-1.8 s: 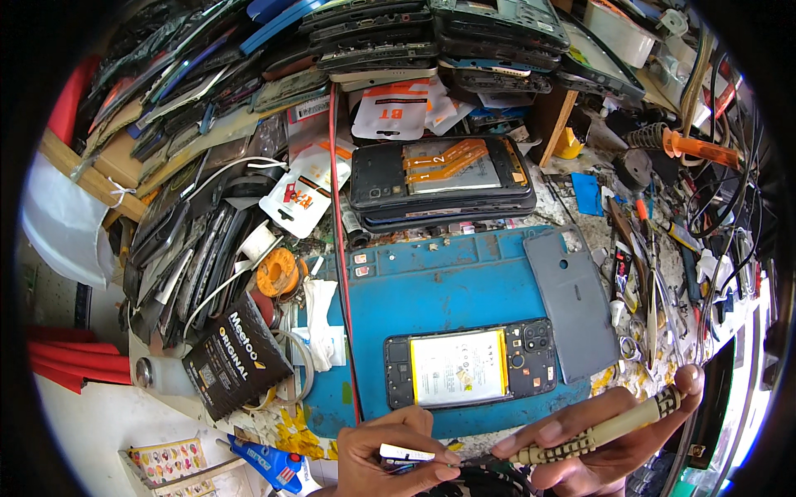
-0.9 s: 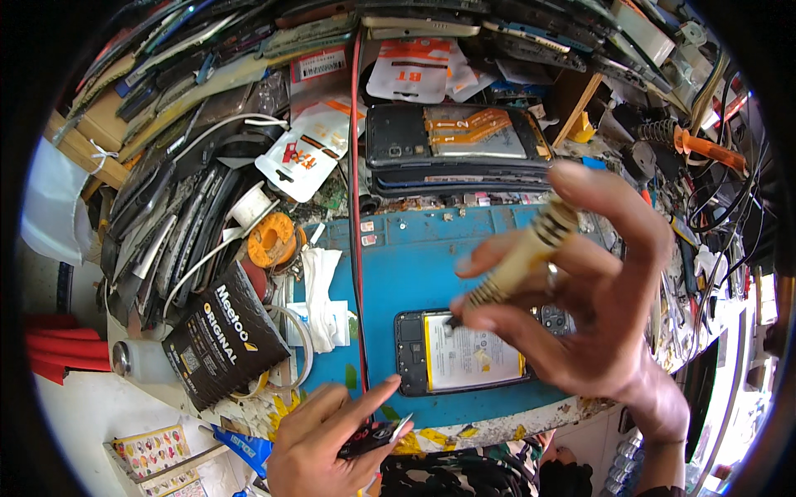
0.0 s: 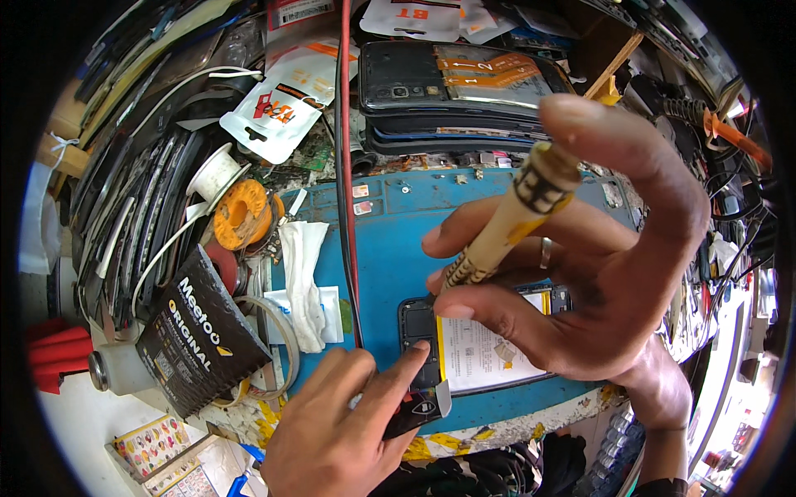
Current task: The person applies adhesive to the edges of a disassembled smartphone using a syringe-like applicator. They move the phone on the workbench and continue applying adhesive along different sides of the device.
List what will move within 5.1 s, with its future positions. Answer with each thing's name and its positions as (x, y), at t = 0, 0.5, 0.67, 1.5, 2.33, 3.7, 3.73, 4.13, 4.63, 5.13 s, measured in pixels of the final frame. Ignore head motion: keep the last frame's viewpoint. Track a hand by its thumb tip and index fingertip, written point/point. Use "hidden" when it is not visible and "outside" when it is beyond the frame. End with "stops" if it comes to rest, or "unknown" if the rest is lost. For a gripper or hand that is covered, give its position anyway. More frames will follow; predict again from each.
cream-handled screwdriver: (507, 226) (546, 237) (552, 233) (561, 272) (520, 229) (457, 250) (440, 261) (392, 259) (396, 253) (400, 247)
black glue tube with white nozzle: (410, 411) (372, 421) (372, 419) (372, 412) (412, 415) (410, 411) (411, 411) (411, 411) stops
left hand: (418, 398)/(421, 347) (426, 390)/(391, 371) (422, 383)/(394, 375) (419, 378)/(389, 367) (416, 415)/(432, 361) (418, 413)/(412, 373) (418, 413)/(412, 374) (413, 415)/(408, 384) (418, 415)/(415, 368) (423, 411)/(416, 366)
right hand: (446, 293)/(608, 73) (499, 328)/(603, 86) (542, 353)/(621, 80) (533, 382)/(692, 114) (470, 284)/(609, 114) (415, 303)/(381, 205) (419, 304)/(385, 209) (418, 295)/(369, 225) (408, 286)/(356, 194) (408, 319)/(382, 195)

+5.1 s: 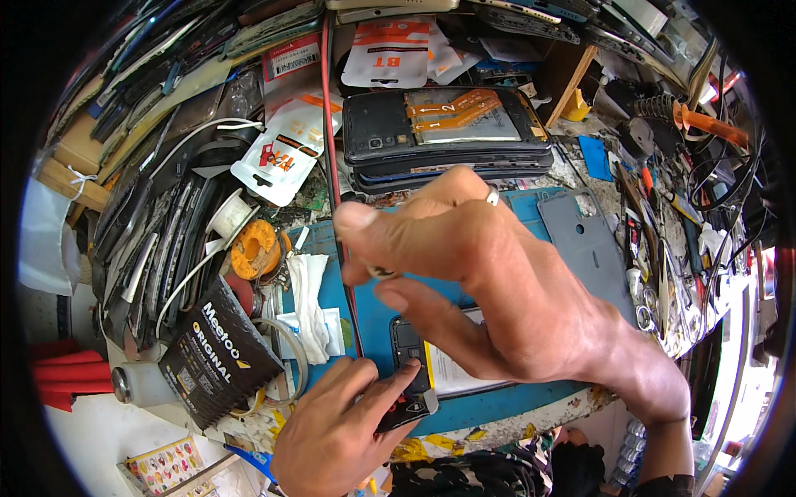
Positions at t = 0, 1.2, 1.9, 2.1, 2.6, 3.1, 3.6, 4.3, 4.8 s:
cream-handled screwdriver: (382, 271) (615, 228) (670, 234) stops
black glue tube with white nozzle: (403, 410) (267, 456) (570, 485) (636, 412) (558, 396) (442, 443) (438, 442) (443, 442) (447, 444)
left hand: (419, 415)/(409, 373) (179, 424)/(241, 426) (528, 496)/(526, 468) (413, 459)/(393, 452) (445, 459)/(452, 433) (419, 465)/(424, 446) stops
right hand: (388, 326)/(351, 236) (627, 260)/(639, 182) outside/(548, 467) (640, 429)/(618, 390) (558, 409)/(530, 372) (438, 470)/(454, 420) (437, 458)/(448, 419) (437, 460)/(451, 420) (442, 459)/(454, 421)

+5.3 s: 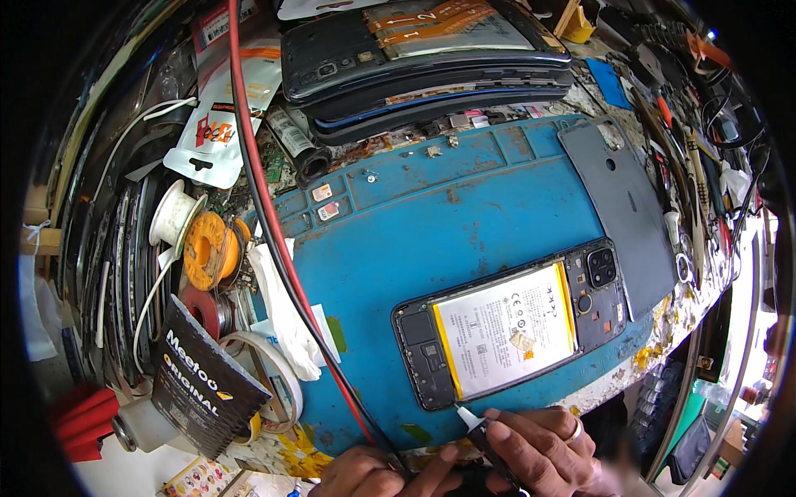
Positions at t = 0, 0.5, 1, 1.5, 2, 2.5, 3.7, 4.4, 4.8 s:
black glue tube with white nozzle: (490, 449) (494, 449) (495, 447) (496, 448) (509, 443) (514, 441) (529, 434) (532, 434) (543, 432)
right hand: (485, 461)/(498, 424) (487, 462)/(503, 422) (491, 463)/(509, 420) (495, 461)/(514, 419) (500, 459)/(523, 415) (506, 461)/(527, 414) (519, 455)/(544, 407) (527, 451)/(548, 408) (531, 447)/(557, 404)

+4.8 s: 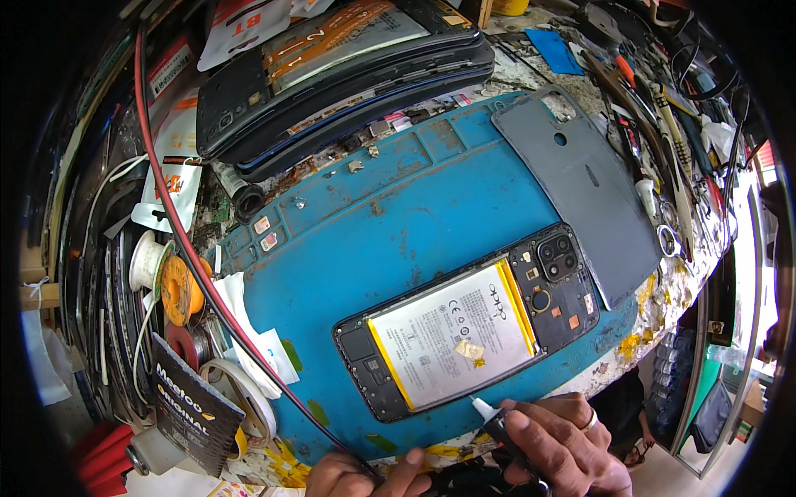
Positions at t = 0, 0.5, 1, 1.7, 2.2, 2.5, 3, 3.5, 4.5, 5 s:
black glue tube with white nozzle: (507, 440) (495, 441) (504, 439) (524, 430) (521, 431) (520, 431) (530, 427) (548, 415) (536, 421) (548, 414)
left hand: (425, 465)/(416, 450) (425, 470)/(414, 452) (421, 467)/(414, 452) (420, 462)/(411, 448) (412, 465)/(410, 450) (398, 470)/(396, 446) (400, 470)/(397, 446) (401, 467)/(391, 444) stops
right hand: (500, 454)/(518, 411) (494, 460)/(513, 414) (502, 455)/(525, 409) (514, 448)/(536, 400) (516, 450)/(539, 405) (504, 455)/(524, 405) (515, 450)/(536, 400) (523, 443)/(545, 391) (516, 446)/(537, 398) (526, 440)/(552, 390)

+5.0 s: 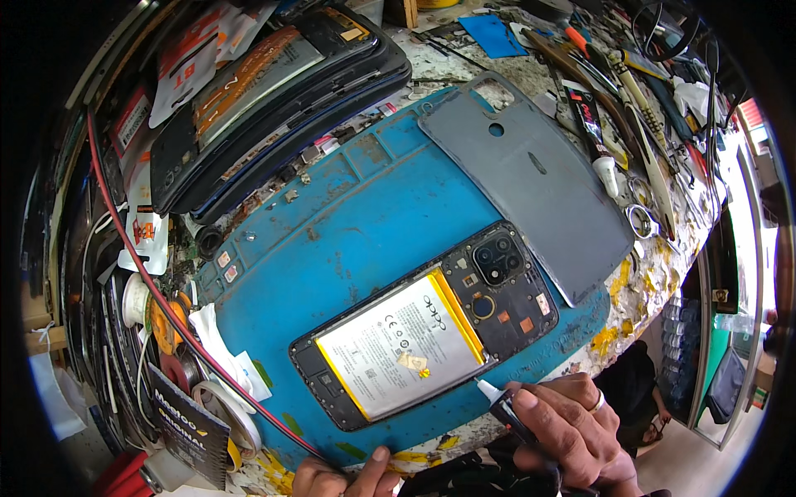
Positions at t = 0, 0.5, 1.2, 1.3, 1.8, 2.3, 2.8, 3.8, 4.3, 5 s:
black glue tube with white nozzle: (512, 420) (516, 417) (524, 413) (518, 416) (531, 408) (528, 410) (535, 406) (542, 401) (556, 394) (561, 396)
right hand: (494, 445)/(512, 397) (501, 441)/(517, 393) (507, 443)/(526, 386) (506, 446)/(527, 387) (513, 441)/(532, 383) (513, 436)/(531, 382) (517, 435)/(538, 380) (524, 434)/(548, 373) (534, 420)/(561, 362) (537, 424)/(565, 366)

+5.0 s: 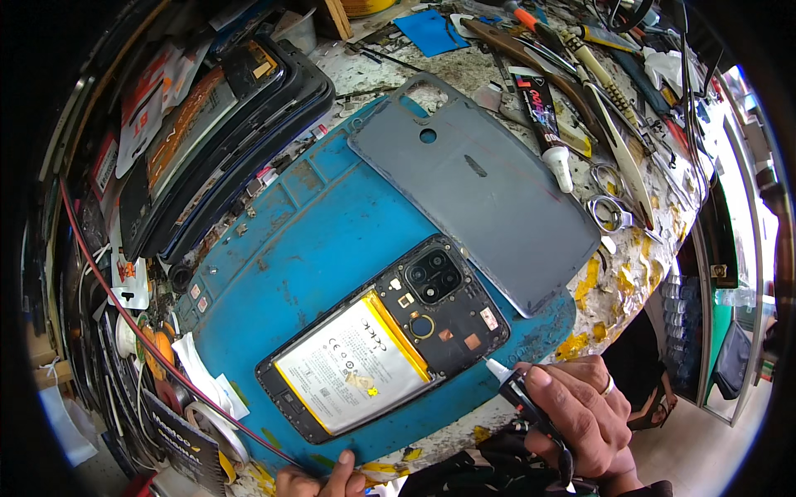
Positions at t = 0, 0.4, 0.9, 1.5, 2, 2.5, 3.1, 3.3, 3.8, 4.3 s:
black glue tube with white nozzle: (526, 400) (523, 395) (536, 387) (547, 377) (551, 370) (542, 381) (552, 367) (554, 365) (665, 269) (573, 222)
grey phone back cover: (473, 191) (473, 191) (473, 191) (473, 191) (473, 191) (473, 191) (473, 191) (473, 191) (473, 191) (430, 142)
left hand: (351, 477)/(331, 451) (349, 470)/(330, 445) (346, 471)/(330, 445) (348, 471)/(331, 444) (349, 471)/(330, 444) (347, 471)/(328, 444) (346, 470)/(325, 444) (346, 470)/(327, 443) (352, 463)/(336, 443) (384, 480)/(380, 466)
right hand: (504, 428)/(527, 369) (503, 426)/(525, 367) (511, 419)/(538, 357) (521, 416)/(547, 348) (525, 409)/(553, 339) (523, 414)/(545, 349) (544, 415)/(559, 335) (529, 405)/(556, 331) (701, 278)/(615, 251) (584, 192)/(519, 190)

